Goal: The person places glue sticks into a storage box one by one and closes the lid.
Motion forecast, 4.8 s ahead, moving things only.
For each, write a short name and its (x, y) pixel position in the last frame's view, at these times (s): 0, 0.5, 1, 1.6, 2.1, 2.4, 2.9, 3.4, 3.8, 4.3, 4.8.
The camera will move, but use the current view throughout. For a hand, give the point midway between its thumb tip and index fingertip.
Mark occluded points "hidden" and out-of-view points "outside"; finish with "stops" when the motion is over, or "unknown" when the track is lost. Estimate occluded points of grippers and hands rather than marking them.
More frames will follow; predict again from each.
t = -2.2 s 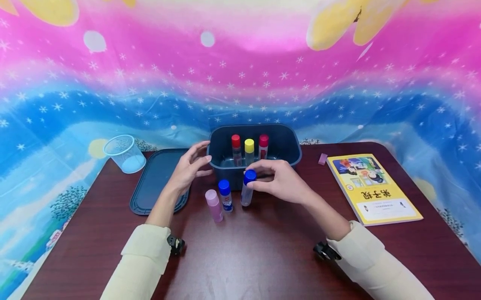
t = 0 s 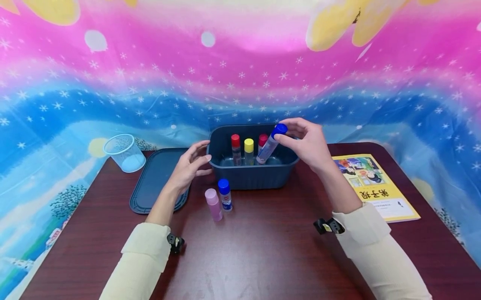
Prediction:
clear glue stick with blue cap: (271, 144) (267, 146) (264, 151) (263, 157) stops
right hand: (281, 128) (270, 132) (264, 141) (264, 148) (263, 149) (264, 148) (265, 144) (261, 143) (248, 161) (232, 182) (224, 185)

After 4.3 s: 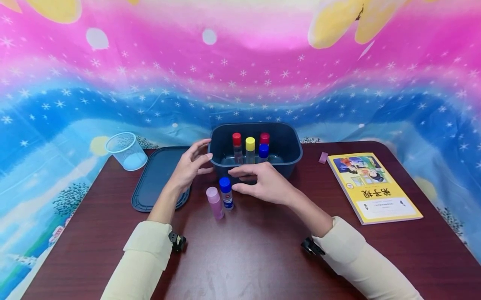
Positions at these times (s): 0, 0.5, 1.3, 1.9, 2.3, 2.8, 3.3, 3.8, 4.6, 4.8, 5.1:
labeled glue stick with blue cap: (226, 193) (226, 193) (229, 192) (233, 182) (233, 170) (239, 154) (244, 139) (245, 139) (238, 144) (236, 146) (234, 149)
right hand: (233, 181) (225, 184) (227, 184) (234, 173) (242, 160) (255, 141) (263, 127) (258, 125) (242, 131) (238, 134) (233, 138)

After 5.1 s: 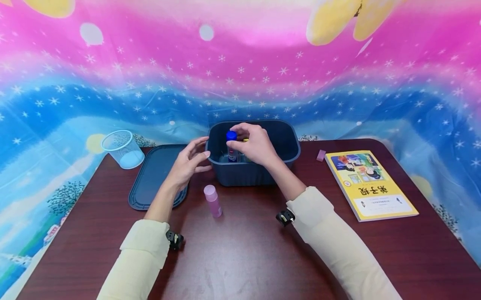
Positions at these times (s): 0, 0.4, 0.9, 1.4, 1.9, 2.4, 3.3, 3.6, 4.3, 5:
pink glue stick: (213, 202) (213, 202) (213, 202) (213, 202) (213, 202) (213, 202) (213, 202) (213, 202) (213, 202) (217, 187)
right hand: (231, 136) (229, 142) (228, 144) (228, 145) (229, 140) (228, 140) (213, 174) (209, 185) (209, 195) (217, 172)

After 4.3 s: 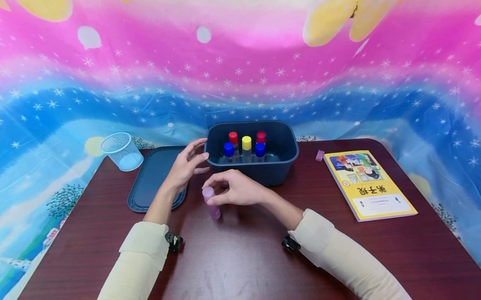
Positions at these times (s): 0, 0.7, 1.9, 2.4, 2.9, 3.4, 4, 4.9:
pink glue stick: (212, 203) (216, 188) (236, 150) (247, 144) (247, 147) (242, 153) (242, 156) (242, 157)
right hand: (208, 196) (215, 173) (250, 135) (259, 128) (250, 135) (242, 145) (240, 152) (242, 149)

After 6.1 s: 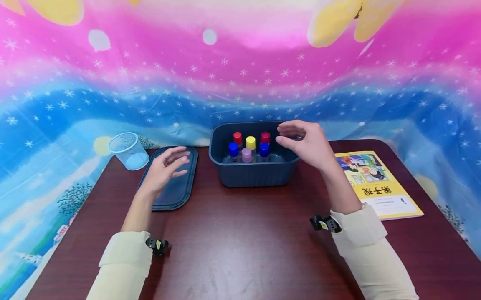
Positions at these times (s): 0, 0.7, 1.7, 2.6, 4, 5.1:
dark blue storage box lid: (168, 178) (168, 178) (167, 177) (168, 172) (170, 132) (203, 129)
left hand: (188, 152) (163, 163) (142, 176) (142, 167) (154, 133) (203, 150)
right hand: (281, 132) (303, 134) (301, 143) (301, 143) (291, 129) (244, 107)

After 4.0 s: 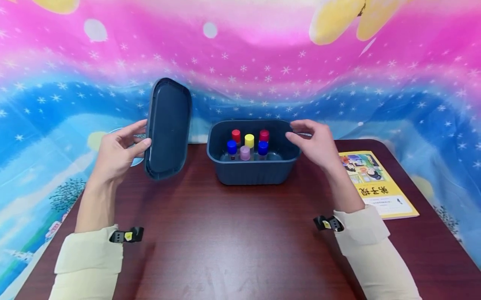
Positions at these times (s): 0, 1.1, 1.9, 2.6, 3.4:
dark blue storage box lid: (168, 128) (206, 124) (219, 111) (242, 114) hidden
left hand: (151, 129) (201, 147) (178, 129) (199, 128) unknown
right hand: (291, 128) (244, 104) (279, 104) (293, 120) unknown

